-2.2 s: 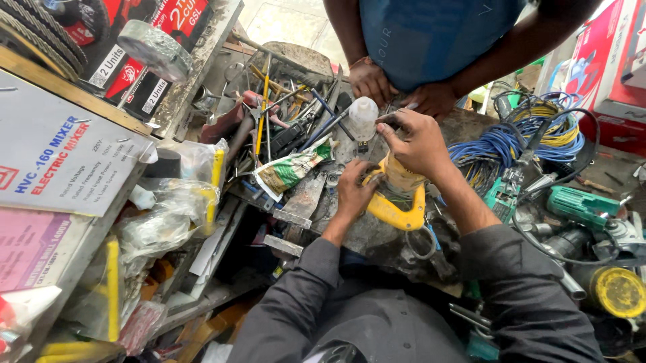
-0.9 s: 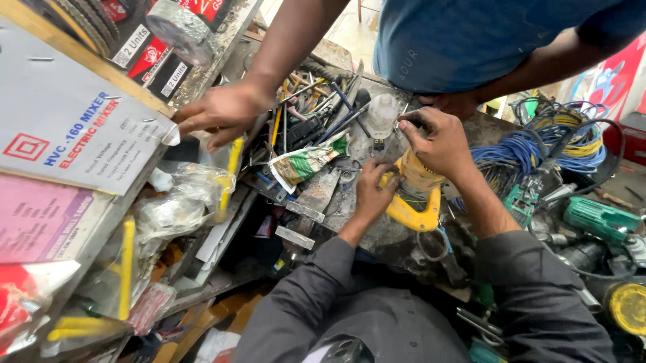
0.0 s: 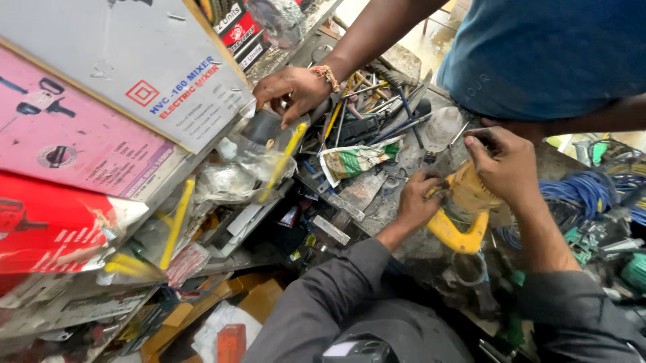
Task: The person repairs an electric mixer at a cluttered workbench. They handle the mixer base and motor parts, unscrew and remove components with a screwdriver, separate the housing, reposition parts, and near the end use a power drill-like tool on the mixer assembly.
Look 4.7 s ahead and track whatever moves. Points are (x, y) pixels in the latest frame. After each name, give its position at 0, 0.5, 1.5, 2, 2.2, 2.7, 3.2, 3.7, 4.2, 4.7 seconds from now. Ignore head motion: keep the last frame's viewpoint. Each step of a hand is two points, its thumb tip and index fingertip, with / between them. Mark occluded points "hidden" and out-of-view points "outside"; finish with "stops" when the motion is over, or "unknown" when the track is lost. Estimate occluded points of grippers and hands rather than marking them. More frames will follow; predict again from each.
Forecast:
small dark round metal part: hidden hidden (406, 185) hidden hidden hidden (431, 239) (398, 204) (389, 197) (404, 174)
left hand: (446, 193)/(446, 183) (448, 199)/(441, 173) (421, 189)/(410, 175) (405, 197)/(406, 193) (408, 200)/(409, 196) (402, 212)/(402, 206) (442, 241)/(443, 240) (413, 210)/(411, 203) (405, 203)/(401, 199) (415, 183)/(419, 170)
right hand: (468, 139)/(471, 133) (461, 144)/(465, 138) (463, 144)/(475, 137) (463, 143)/(472, 136) (464, 144)/(471, 139) (501, 181)/(509, 166) (452, 244)/(450, 236) (507, 214)/(511, 208) (502, 213)/(504, 213) (498, 214)/(503, 219)

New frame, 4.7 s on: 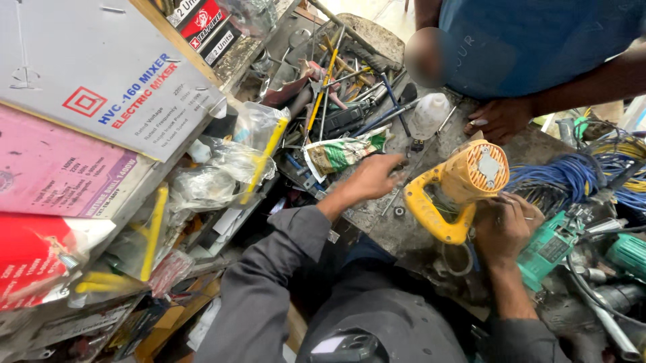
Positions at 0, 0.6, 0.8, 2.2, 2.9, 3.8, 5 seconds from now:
small dark round metal part: (392, 164) (407, 178) (407, 183) (437, 144) (450, 139) (444, 145) hidden
left hand: (403, 174)/(406, 160) (411, 187)/(412, 172) (412, 192)/(411, 174) (444, 151)/(447, 139) (461, 151)/(460, 143) (457, 153)/(467, 147) (460, 169)/(474, 161)
right hand: (486, 201)/(491, 206) (489, 205)/(494, 198) (518, 183)/(521, 169) (525, 173)/(517, 154) (509, 236)/(514, 227) (490, 223)/(499, 213) (493, 216)/(499, 205)

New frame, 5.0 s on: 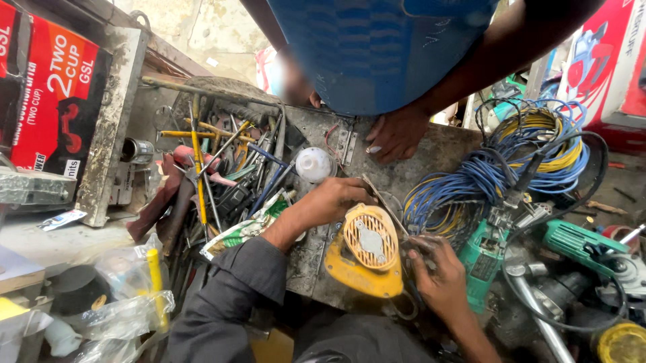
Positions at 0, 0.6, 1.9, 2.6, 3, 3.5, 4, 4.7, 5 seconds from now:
yellow electric mixer with loop handle: (367, 252) (368, 247) (378, 226) (380, 233) (376, 236) (380, 237) (380, 236) (381, 234) (369, 255)
worn black and red cordless drill: hidden outside hidden (479, 275) (425, 266) (344, 282) (337, 294) (352, 283) outside
left hand: (364, 215)/(375, 202) (340, 242)/(339, 204) (359, 230)/(349, 202) (365, 238)/(357, 209) (365, 237)/(353, 210) (369, 235)/(355, 206) (367, 232)/(354, 206) (365, 230)/(353, 206) (362, 225)/(362, 202)
right hand: (414, 252)/(416, 238) outside/(529, 351) outside (484, 300)/(470, 251) (463, 305)/(444, 258) (405, 307)/(359, 251) (398, 307)/(370, 267) (410, 301)/(382, 254) (363, 337)/(343, 284)

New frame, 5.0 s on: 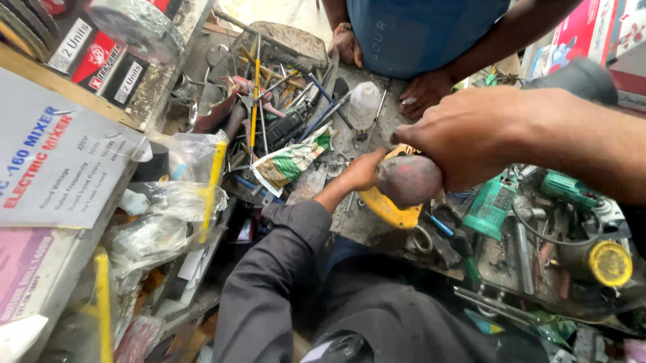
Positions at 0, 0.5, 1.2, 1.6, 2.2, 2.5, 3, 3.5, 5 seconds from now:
yellow electric mixer with loop handle: (394, 200) (409, 171) stops
worn black and red cordless drill: (412, 178) (591, 168) (546, 155) (546, 155) (550, 160) (550, 159) (541, 154) (523, 134) (566, 68)
left hand: (388, 175)/(390, 154) (395, 179)/(388, 152) (392, 179)/(384, 155) (392, 179)/(385, 155) (390, 179)/(385, 152) (392, 179)/(386, 152) (391, 180)/(387, 153) (393, 180)/(387, 150) (420, 108)/(429, 127)
right hand: (448, 175)/(423, 148) (582, 212)/(536, 179) (567, 205)/(544, 173) (571, 203)/(545, 173) (571, 208)/(552, 179) (569, 207)/(548, 177) (564, 199)/(480, 164) (568, 175)/(520, 146) (597, 124)/(552, 98)

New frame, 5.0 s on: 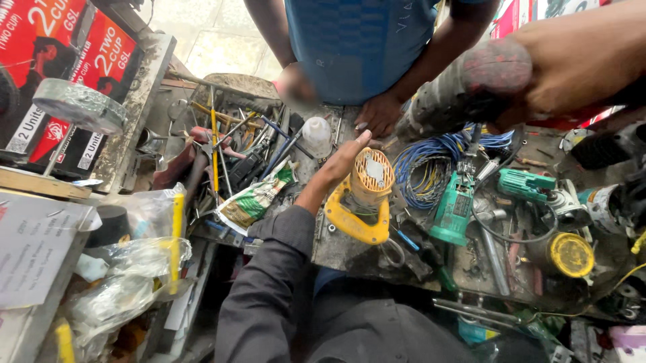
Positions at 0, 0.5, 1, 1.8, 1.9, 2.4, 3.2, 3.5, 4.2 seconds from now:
worn black and red cordless drill: (466, 89) (428, 104) (427, 97) (419, 99) (421, 98) (422, 98) (402, 107) (397, 103) (411, 121)
left hand: (366, 133)/(382, 148) (367, 149)/(370, 162) (366, 149)/(364, 161) (367, 148)/(367, 160) (368, 148)/(366, 160) (368, 148)/(369, 159) (361, 152)/(373, 152) (364, 149)/(371, 151) (386, 190)/(374, 150)
right hand: (501, 136)/(464, 115) (468, 133)/(462, 117) (476, 110)/(453, 104) (462, 112)/(443, 99) (463, 111)/(450, 98) (466, 110)/(454, 102) (452, 109)/(422, 93) (438, 116)/(410, 113) (445, 130)/(403, 92)

